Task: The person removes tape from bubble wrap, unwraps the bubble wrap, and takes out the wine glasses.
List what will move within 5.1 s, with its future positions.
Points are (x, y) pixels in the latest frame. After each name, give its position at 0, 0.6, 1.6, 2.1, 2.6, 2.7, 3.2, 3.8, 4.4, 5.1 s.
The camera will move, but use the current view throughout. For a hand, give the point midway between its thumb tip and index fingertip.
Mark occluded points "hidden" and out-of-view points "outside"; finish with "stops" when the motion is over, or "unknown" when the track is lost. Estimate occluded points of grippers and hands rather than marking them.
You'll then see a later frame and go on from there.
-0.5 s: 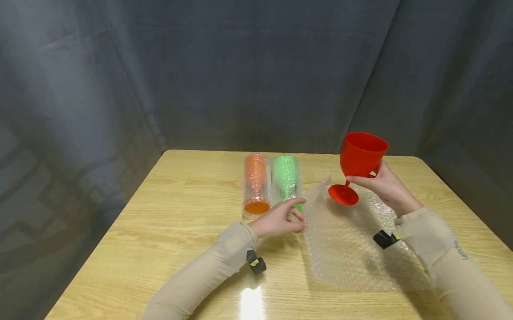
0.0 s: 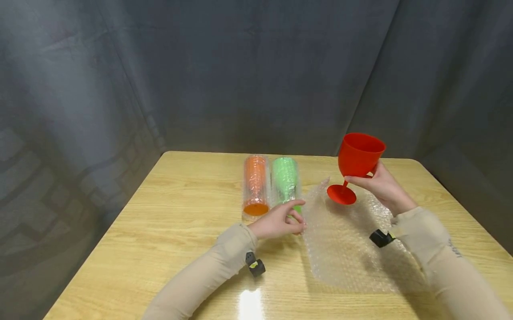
red plastic wine glass: (356, 164) (355, 162) (350, 158) (348, 155) (345, 154) (344, 154) (341, 153) (336, 152) stops
right hand: (356, 165) (356, 163) (350, 158) (349, 156) (345, 154) (345, 154) (343, 153) (340, 152) stops

